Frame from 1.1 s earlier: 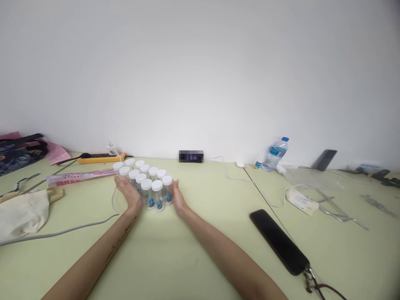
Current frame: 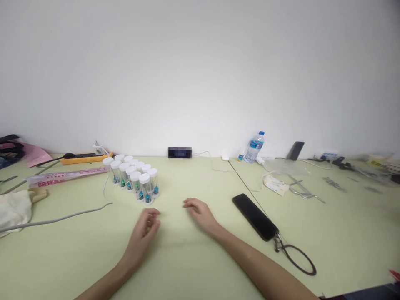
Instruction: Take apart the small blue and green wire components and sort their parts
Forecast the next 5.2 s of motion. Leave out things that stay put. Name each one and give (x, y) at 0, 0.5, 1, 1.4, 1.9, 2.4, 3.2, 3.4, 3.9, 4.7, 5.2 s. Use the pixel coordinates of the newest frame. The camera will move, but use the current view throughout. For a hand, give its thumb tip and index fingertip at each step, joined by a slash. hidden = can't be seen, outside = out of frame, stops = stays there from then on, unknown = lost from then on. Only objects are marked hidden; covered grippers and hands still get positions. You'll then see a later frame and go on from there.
clear tube with blue component: (146, 188) (146, 188) (146, 188) (146, 188) (147, 194) (156, 212) (180, 221) stops
white round tube cap: (144, 178) (144, 178) (144, 178) (144, 178) (143, 187) (153, 195) (196, 215) (197, 213) (198, 215) (199, 210) (194, 210)
blue wire component: (148, 198) (148, 198) (148, 198) (148, 198) (151, 199) (158, 222) (169, 222) (171, 221) (172, 224) (170, 219) (169, 223)
left hand: (158, 220)/(158, 215) (179, 228)/(183, 232) (162, 213)/(166, 207) (145, 184)/(139, 175) (150, 189)/(144, 182) (155, 200)/(159, 193) (175, 229)/(176, 217) (174, 226)/(172, 222) (178, 227)/(174, 235) (177, 224)/(178, 218) (173, 224)/(176, 220)
right hand: (191, 209)/(184, 209) (188, 215)/(179, 208) (203, 196)/(200, 187) (218, 189)/(214, 183) (219, 188)/(213, 183) (218, 190)/(212, 185) (195, 206)/(192, 215) (197, 203)/(195, 213) (200, 204)/(196, 214) (199, 207)/(192, 205) (195, 213)/(187, 205)

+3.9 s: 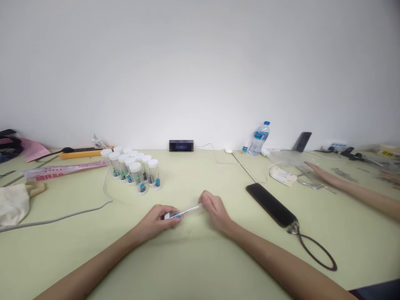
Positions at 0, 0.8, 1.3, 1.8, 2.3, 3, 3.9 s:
clear tube with blue component: (184, 212) (182, 208) (183, 209) (158, 199) (144, 196) (151, 191) (151, 191)
pair of clear plastic tubes: (152, 172) (152, 172) (152, 172) (152, 172) (153, 171) (189, 177) (186, 191)
white round tube cap: (202, 206) (203, 201) (198, 201) (188, 202) stops
white round tube cap: hidden (153, 163) (153, 163) (153, 163) (152, 161) (192, 162) hidden
blue wire component: (175, 216) (173, 211) (172, 216) (160, 204) (157, 203) (152, 202) hidden
left hand: (182, 218)/(177, 227) (180, 216)/(182, 210) (176, 216)/(179, 211) (169, 201)/(166, 198) (155, 194)/(147, 185) (193, 190)/(184, 164) (195, 195)/(199, 185)
right hand: (204, 195)/(200, 205) (204, 198)/(196, 196) (199, 204)/(191, 195) (191, 181)/(183, 180) (147, 161)/(148, 156) (191, 167)/(190, 164) (218, 165)/(215, 161)

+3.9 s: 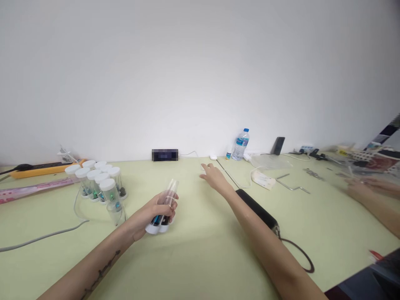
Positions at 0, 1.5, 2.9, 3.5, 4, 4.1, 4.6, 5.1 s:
pair of clear plastic tubes: (164, 208) (161, 197) (158, 190) (152, 186) (161, 187) (162, 187) (164, 187) (172, 210)
black wire component: (166, 219) (177, 196) (172, 196) stops
blue wire component: (157, 220) hidden (168, 191) (176, 192) stops
left hand: (174, 211)/(179, 199) (150, 203)/(159, 199) (150, 193)/(161, 190) (150, 196)/(163, 192) (160, 192)/(161, 189) (170, 189)/(166, 187) (172, 183)/(169, 181) (184, 202)/(183, 196)
right hand: (201, 174)/(199, 170) (186, 190)/(186, 193) (181, 189)/(180, 189) (188, 190)/(187, 192) (193, 189)/(191, 190) (199, 191)/(196, 191) (194, 197)/(191, 199) (176, 184)/(179, 180)

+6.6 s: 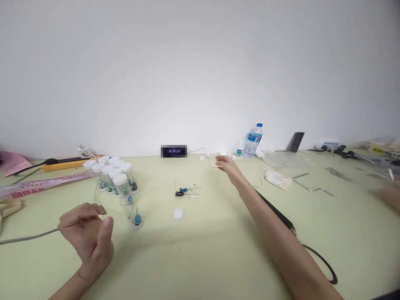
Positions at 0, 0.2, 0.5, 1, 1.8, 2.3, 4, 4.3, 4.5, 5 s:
clear tube with blue component: (132, 212) (132, 212) (138, 217) (148, 220) (142, 213) (144, 200) hidden hidden hidden hidden
clear tube with blue component: (123, 187) (123, 187) (123, 187) (123, 187) (123, 187) (123, 187) (123, 187) (120, 190) (118, 191) (156, 224)
blue wire component: (137, 219) (137, 219) (134, 223) (143, 225) (181, 196) (182, 198) (184, 203) stops
right hand: (215, 162)/(214, 158) (195, 173)/(192, 172) (168, 206)/(159, 200) (165, 229)/(153, 224) (195, 193)/(195, 194) (193, 190)/(193, 193) (206, 188)/(207, 187) (205, 188)/(207, 188) (203, 183)/(205, 185) (160, 208)/(167, 215)

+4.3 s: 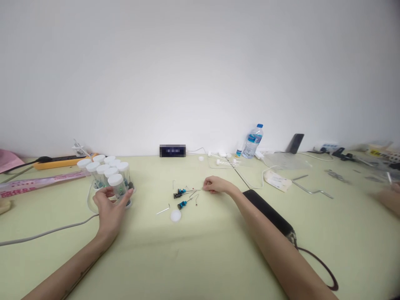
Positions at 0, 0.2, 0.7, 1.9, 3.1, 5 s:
clear tube with blue component: (116, 191) (114, 192) (153, 229) (149, 210) (161, 196) (224, 164)
blue wire component: hidden hidden hidden (162, 204) (179, 201) (178, 200)
right hand: (205, 190)/(206, 189) (203, 184)/(205, 186) (158, 210)/(165, 218) (174, 193)/(175, 199) (194, 196)/(188, 198) (221, 165)/(220, 163)

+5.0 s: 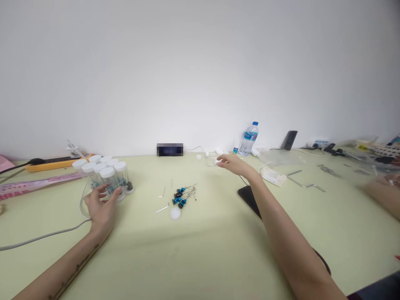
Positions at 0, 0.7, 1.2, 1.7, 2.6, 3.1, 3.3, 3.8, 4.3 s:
clear tube with green component: (112, 183) (154, 224) (112, 213) (116, 220) (126, 233) (131, 237) stops
clear tube with dark component: (124, 177) (124, 177) (124, 177) (124, 197) (135, 207) (140, 209) stops
white round tube cap: (107, 172) (166, 202) hidden hidden hidden (209, 189) stops
white round tube cap: (120, 165) (120, 165) (120, 165) (122, 184) hidden hidden hidden (219, 180) hidden
left hand: (121, 188)/(109, 185) (164, 231)/(159, 235) (125, 198)/(117, 206) unknown
right hand: (218, 163)/(217, 161) (161, 204)/(164, 207) (117, 176)/(132, 169) (119, 188)/(124, 182) (202, 184)/(203, 188) (210, 184)/(210, 184) (212, 180)/(213, 180) (221, 180)/(213, 179) (208, 194)/(207, 182)

